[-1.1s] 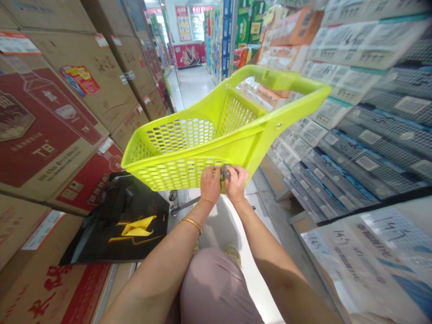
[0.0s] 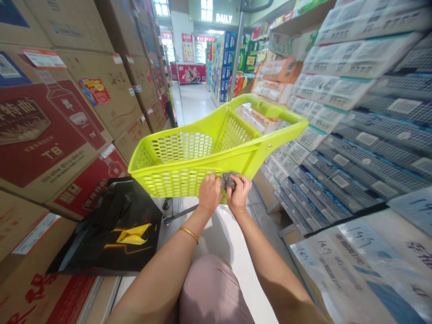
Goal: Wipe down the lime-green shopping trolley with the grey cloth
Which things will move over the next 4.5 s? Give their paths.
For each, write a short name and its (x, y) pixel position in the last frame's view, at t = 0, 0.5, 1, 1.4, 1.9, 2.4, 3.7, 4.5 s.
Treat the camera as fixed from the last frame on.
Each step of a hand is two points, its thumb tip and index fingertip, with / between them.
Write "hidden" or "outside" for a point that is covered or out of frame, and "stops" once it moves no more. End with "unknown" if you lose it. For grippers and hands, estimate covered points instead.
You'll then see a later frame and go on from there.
lime-green shopping trolley: (215, 153) (212, 151) (210, 152) (213, 153) (212, 157) (210, 159) (226, 159) (218, 159)
grey cloth: (229, 181) (229, 178) (223, 153) (234, 153) (218, 163) (236, 162) (241, 159) (243, 163)
left hand: (218, 183)/(219, 184) (221, 165)/(223, 156) (218, 156)/(221, 157) (223, 156)/(223, 155) (215, 162)/(217, 165) (223, 164)/(223, 163) (239, 163)/(246, 159) (236, 162)/(239, 158)
right hand: (230, 185)/(230, 177) (228, 181)/(227, 174) (224, 158)/(220, 150) (237, 160)/(230, 152) (221, 167)/(217, 155) (240, 165)/(234, 153) (242, 164)/(241, 153) (246, 167)/(242, 156)

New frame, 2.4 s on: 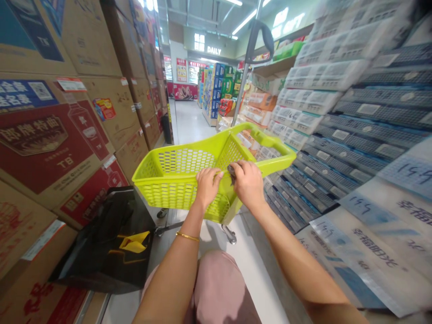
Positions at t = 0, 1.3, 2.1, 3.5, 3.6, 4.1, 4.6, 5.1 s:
lime-green shopping trolley: (211, 169) (224, 169) (217, 169) (218, 168) (218, 168) (222, 168) stops
grey cloth: (232, 171) (236, 169) (238, 172) (267, 170) (262, 172) (250, 181) (252, 178) (249, 181)
left hand: (222, 173)/(221, 172) (234, 172)/(239, 169) (232, 171)/(234, 168) (239, 171)/(239, 170) (243, 171)/(244, 166) (244, 171)/(249, 164) (244, 173)/(248, 164) (244, 174)/(248, 164)
right hand: (235, 174)/(231, 165) (236, 172)/(235, 165) (240, 175)/(237, 167) (268, 177)/(267, 165) (264, 177)/(265, 165) (246, 187)/(246, 178) (251, 183)/(251, 175) (246, 186)/(246, 180)

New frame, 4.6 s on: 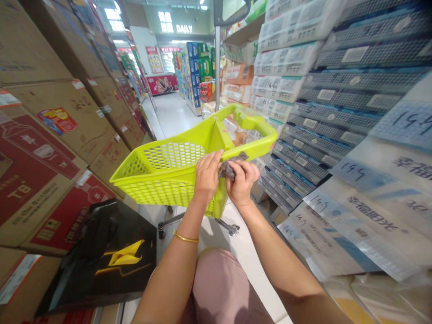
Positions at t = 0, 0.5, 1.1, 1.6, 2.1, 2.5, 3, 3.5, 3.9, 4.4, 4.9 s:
grey cloth: (229, 167) (227, 171) (226, 167) (221, 188) (222, 172) (215, 185) (220, 166) (216, 188) (218, 176) (215, 195) (213, 186)
left hand: (220, 164)/(223, 152) (219, 165)/(223, 152) (218, 167)/(222, 153) (215, 169)/(219, 154) (209, 188)/(209, 186) (209, 192)/(211, 191) (210, 191)/(210, 191) (210, 191)/(211, 190) (210, 189)/(210, 190) (205, 194)/(206, 194) (205, 194)/(207, 196)
right hand: (229, 173)/(227, 164) (225, 178)/(224, 170) (225, 172)/(224, 162) (222, 193)/(219, 185) (223, 178)/(221, 169) (213, 192)/(211, 185) (218, 174)/(217, 166) (213, 194)/(211, 188) (217, 181)/(215, 174) (215, 199)/(212, 194) (213, 191)/(211, 184)

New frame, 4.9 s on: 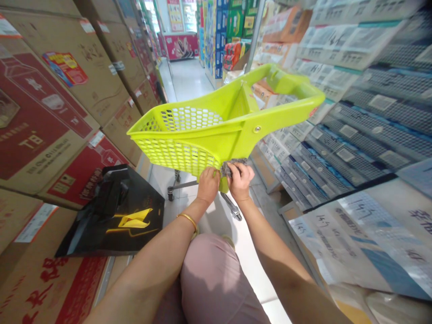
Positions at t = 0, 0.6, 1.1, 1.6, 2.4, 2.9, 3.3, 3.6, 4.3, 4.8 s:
grey cloth: (229, 167) (228, 172) (228, 172) (227, 179) (227, 176) (236, 142) (227, 169) (233, 152) (243, 146) (245, 120)
left hand: (218, 174)/(219, 177) (220, 173)/(219, 178) (219, 174)/(219, 179) (221, 173)/(219, 178) (219, 174)/(219, 179) (220, 173)/(219, 178) (216, 174)/(217, 180) (223, 167)/(224, 168) (239, 112)/(240, 126) (234, 117)/(239, 131)
right hand: (228, 172)/(227, 164) (226, 177)/(224, 171) (228, 175)/(224, 171) (227, 182)/(223, 178) (226, 180)/(222, 175) (235, 149)/(232, 139) (227, 173)/(224, 167) (235, 157)/(231, 149) (241, 150)/(240, 141) (243, 125)/(242, 111)

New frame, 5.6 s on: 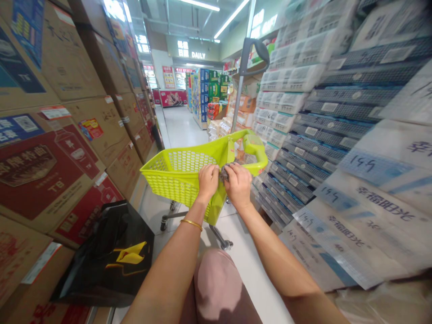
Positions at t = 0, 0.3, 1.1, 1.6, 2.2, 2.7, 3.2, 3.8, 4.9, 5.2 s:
lime-green shopping trolley: (204, 174) (200, 173) (195, 173) (194, 173) (187, 172) (181, 172) (182, 174) (183, 174) (189, 179) (191, 176)
grey cloth: (226, 172) (218, 174) (215, 175) (229, 170) (211, 170) (192, 172) (213, 162) (181, 176) (166, 184) (191, 175)
left hand: (216, 167)/(220, 174) (210, 166)/(212, 175) (204, 166)/(208, 170) (221, 163)/(222, 175) (193, 165)/(195, 175) (187, 165)/(192, 174) (189, 164)/(184, 178) (174, 169)/(169, 182) (160, 173)/(152, 186) (159, 175)/(152, 186)
right hand: (227, 175)/(225, 167) (219, 178)/(214, 171) (216, 178)/(215, 167) (232, 177)/(225, 165) (215, 172)/(209, 162) (192, 176)/(185, 167) (210, 166)/(204, 159) (180, 179)/(176, 170) (167, 186)/(163, 178) (191, 180)/(185, 171)

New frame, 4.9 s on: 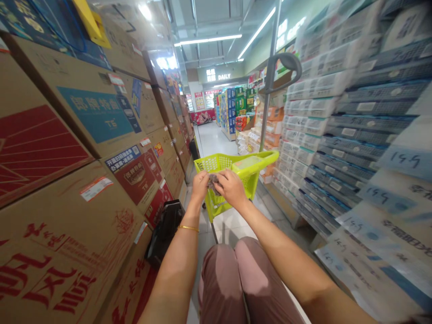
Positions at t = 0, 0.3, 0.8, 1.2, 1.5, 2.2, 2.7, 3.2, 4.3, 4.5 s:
grey cloth: (215, 181) (231, 175) (210, 182) (227, 173) (224, 172) (227, 173) (214, 174) (243, 168) (245, 166) (244, 164)
left hand: (210, 174)/(205, 183) (209, 176)/(205, 183) (207, 173)/(202, 184) (206, 175)/(203, 184) (216, 173)/(217, 181) (208, 176)/(206, 186) (208, 175)/(208, 185) (210, 175)/(210, 184) stops
right hand: (216, 182)/(212, 177) (231, 178)/(227, 172) (210, 184)/(207, 178) (227, 175)/(225, 172) (223, 174)/(222, 172) (226, 175)/(226, 170) (212, 176)/(211, 173) (239, 168)/(240, 167) (242, 166)/(243, 165) (242, 164)/(242, 163)

